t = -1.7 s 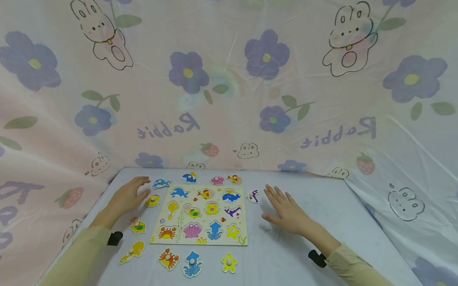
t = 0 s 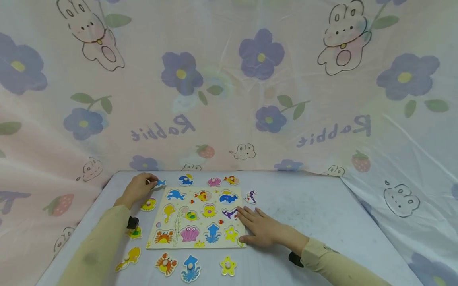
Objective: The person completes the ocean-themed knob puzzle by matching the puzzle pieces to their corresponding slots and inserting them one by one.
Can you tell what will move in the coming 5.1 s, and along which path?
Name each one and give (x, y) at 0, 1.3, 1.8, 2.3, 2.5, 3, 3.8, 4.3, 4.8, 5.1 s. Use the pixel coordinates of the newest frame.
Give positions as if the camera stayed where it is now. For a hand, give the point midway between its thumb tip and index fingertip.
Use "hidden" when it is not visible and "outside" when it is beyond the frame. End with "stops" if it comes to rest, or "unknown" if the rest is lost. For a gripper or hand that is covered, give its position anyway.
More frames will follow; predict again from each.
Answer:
light blue dolphin puzzle piece: (157, 183) (177, 195) stops
left hand: (158, 183) (176, 194) (177, 195) (177, 195) (178, 195) (179, 192) (216, 181) (231, 180) (236, 181) (236, 181)

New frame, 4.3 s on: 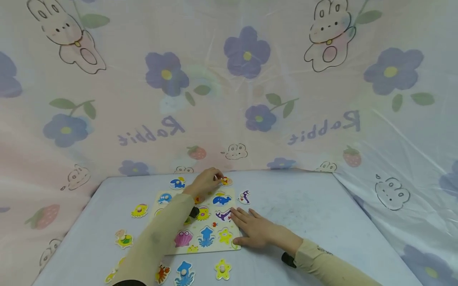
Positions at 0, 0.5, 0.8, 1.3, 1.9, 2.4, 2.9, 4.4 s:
red and yellow fish puzzle piece: (225, 180) (226, 181) (226, 181) (226, 180) (207, 186) (197, 197) stops
left hand: (224, 181) (229, 182) (228, 182) (229, 179) (209, 188) (200, 196) stops

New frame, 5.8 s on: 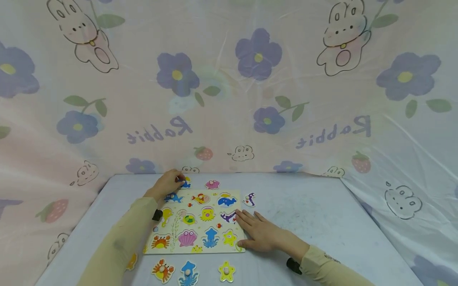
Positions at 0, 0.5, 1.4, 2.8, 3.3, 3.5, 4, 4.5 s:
dark blue whale puzzle piece: (184, 184) (183, 183) (200, 188) (228, 200) stops
left hand: (185, 183) (186, 183) (201, 188) (230, 201) stops

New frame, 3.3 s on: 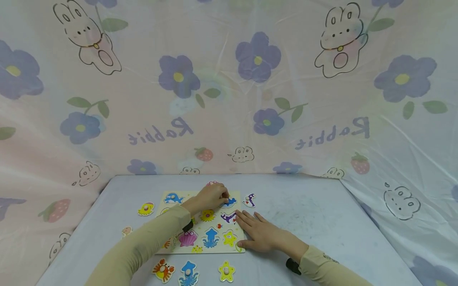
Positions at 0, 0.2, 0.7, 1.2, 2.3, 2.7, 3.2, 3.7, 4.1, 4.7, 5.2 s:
yellow seahorse puzzle piece: (130, 263) (130, 263) (130, 263) (130, 263) (130, 263) (130, 263) (130, 263) (127, 263) (128, 262) (139, 241) (155, 222)
left hand: (230, 202) (230, 202) (230, 202) (230, 202) (182, 191) (155, 208) (135, 248) (127, 269) (128, 268) (142, 245) (156, 225)

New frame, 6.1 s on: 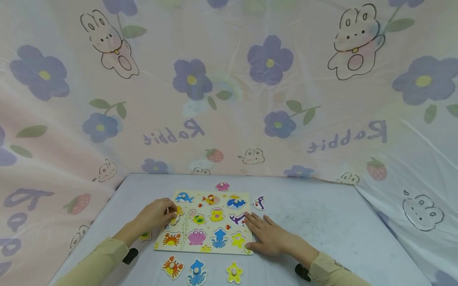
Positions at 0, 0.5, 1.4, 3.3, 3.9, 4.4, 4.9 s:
green turtle puzzle piece: (145, 236) (145, 236) (145, 236) (144, 233) (155, 227) (172, 221) (189, 219)
left hand: (177, 217) (177, 218) (176, 216) (145, 234) (156, 228) (174, 222) (190, 221)

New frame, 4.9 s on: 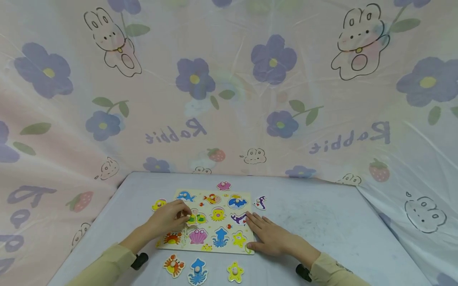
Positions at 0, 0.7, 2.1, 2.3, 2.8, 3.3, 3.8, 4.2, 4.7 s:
left hand: (191, 220) (200, 219) (200, 216) (195, 211) (173, 203) (160, 207) (161, 207) stops

